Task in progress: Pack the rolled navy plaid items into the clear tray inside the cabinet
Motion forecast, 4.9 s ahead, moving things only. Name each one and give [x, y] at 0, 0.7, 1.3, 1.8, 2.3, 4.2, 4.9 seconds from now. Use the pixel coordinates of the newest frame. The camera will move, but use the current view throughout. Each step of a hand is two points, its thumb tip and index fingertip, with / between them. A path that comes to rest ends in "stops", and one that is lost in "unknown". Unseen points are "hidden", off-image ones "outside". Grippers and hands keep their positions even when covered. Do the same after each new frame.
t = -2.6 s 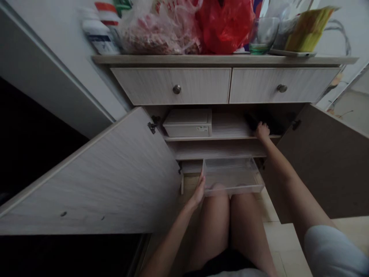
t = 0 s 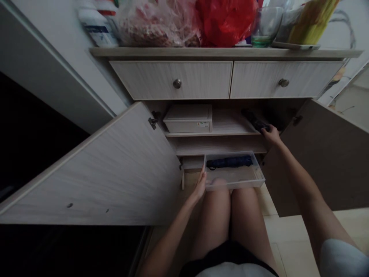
rolled navy plaid umbrella: [256, 122] [231, 170] [232, 169] [232, 169] [232, 169] [236, 170] [237, 170]
rolled dark plaid umbrella: [274, 119] [274, 119] [272, 117] [270, 117] hidden [238, 179] [240, 179]
left hand: [206, 168]/[206, 162] [207, 169]/[206, 162] [207, 169]/[205, 163] [206, 170]/[206, 162] [207, 169]/[206, 162] [178, 125]/[169, 123] unknown
right hand: [261, 128]/[263, 126] [247, 171]/[241, 165] [265, 128]/[267, 124] [267, 125]/[276, 121] unknown

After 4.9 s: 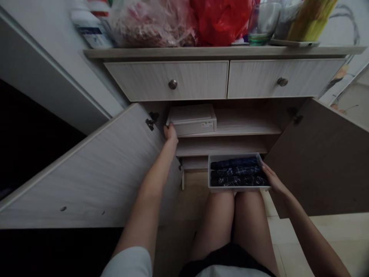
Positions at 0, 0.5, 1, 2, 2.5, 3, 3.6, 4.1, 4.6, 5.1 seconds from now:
clear plastic tray: [238, 172] [238, 173] [240, 173] [259, 156] [253, 155] [252, 154] hidden hidden hidden hidden
white plastic drawer box: [192, 121] [195, 122] [195, 128] [199, 153] [209, 154] [217, 152] [224, 142] [225, 128] [223, 125] [224, 120]
rolled navy umbrella: [234, 162] [234, 163] [236, 162] [255, 145] [249, 143] hidden hidden hidden hidden hidden
rolled navy plaid umbrella: [236, 172] [236, 172] [238, 171] [257, 153] [251, 152] hidden hidden hidden hidden hidden
rolled dark plaid umbrella: [238, 181] [238, 181] [240, 181] [260, 163] [254, 161] hidden hidden hidden hidden hidden
right hand: [262, 166]/[257, 159] [262, 166]/[257, 160] [264, 166]/[260, 162] [282, 149]/[278, 146] [261, 146]/[258, 144] [248, 143]/[244, 142] [252, 137]/[248, 135] [254, 118]/[244, 121] [237, 131]/[236, 124] [231, 134]/[231, 123]

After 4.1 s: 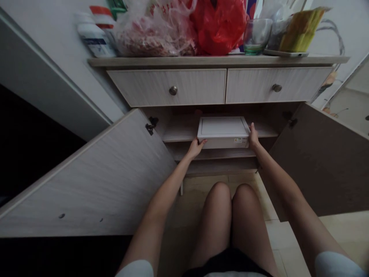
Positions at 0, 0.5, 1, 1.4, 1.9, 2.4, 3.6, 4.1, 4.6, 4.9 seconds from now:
white plastic drawer box: [224, 132] [222, 129] [223, 124] [221, 121] [220, 118] [219, 117] [222, 119] stops
left-hinged light wood cabinet door: [104, 185] [104, 185] [104, 185] [104, 185] [104, 185] [104, 185] [104, 185] [117, 186] [171, 162] [183, 150]
right-hinged light wood cabinet door: [318, 162] [318, 162] [318, 162] [318, 162] [318, 162] [318, 162] [318, 162] [318, 165] [292, 158] [275, 142]
left hand: [208, 140]/[205, 139] [208, 140]/[206, 131] [213, 140]/[209, 128] [214, 134]/[210, 122] [213, 128]/[209, 117] [213, 125]/[209, 115] unknown
right hand: [252, 122]/[242, 125] [236, 134]/[235, 128] [230, 138]/[230, 127] [228, 131]/[229, 121] [227, 124]/[227, 116] [226, 121]/[227, 114] unknown

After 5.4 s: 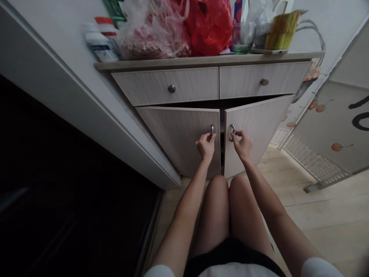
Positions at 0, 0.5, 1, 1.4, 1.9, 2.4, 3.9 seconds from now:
left hand: [213, 135]/[213, 135] [215, 128]/[215, 128] [216, 125]/[215, 125] [216, 123]/[215, 124] [212, 129]/[207, 123] [196, 127]/[197, 117] [215, 133]/[215, 133]
right hand: [233, 132]/[234, 134] [227, 125]/[228, 127] [225, 123]/[226, 124] [225, 121]/[225, 123] [228, 126]/[232, 121] [237, 128]/[236, 112] [227, 128]/[226, 129]

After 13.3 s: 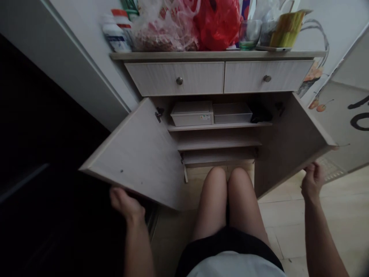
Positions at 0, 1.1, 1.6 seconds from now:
left-hinged light wood cabinet door: [141, 156] [189, 131] [189, 129]
right-hinged light wood cabinet door: [288, 143] [253, 128] [253, 127]
left hand: [117, 185]/[124, 178] [218, 126]/[218, 127] [219, 121]/[218, 123]
right hand: [306, 164]/[299, 161] [228, 121]/[228, 124] [227, 118]/[227, 121]

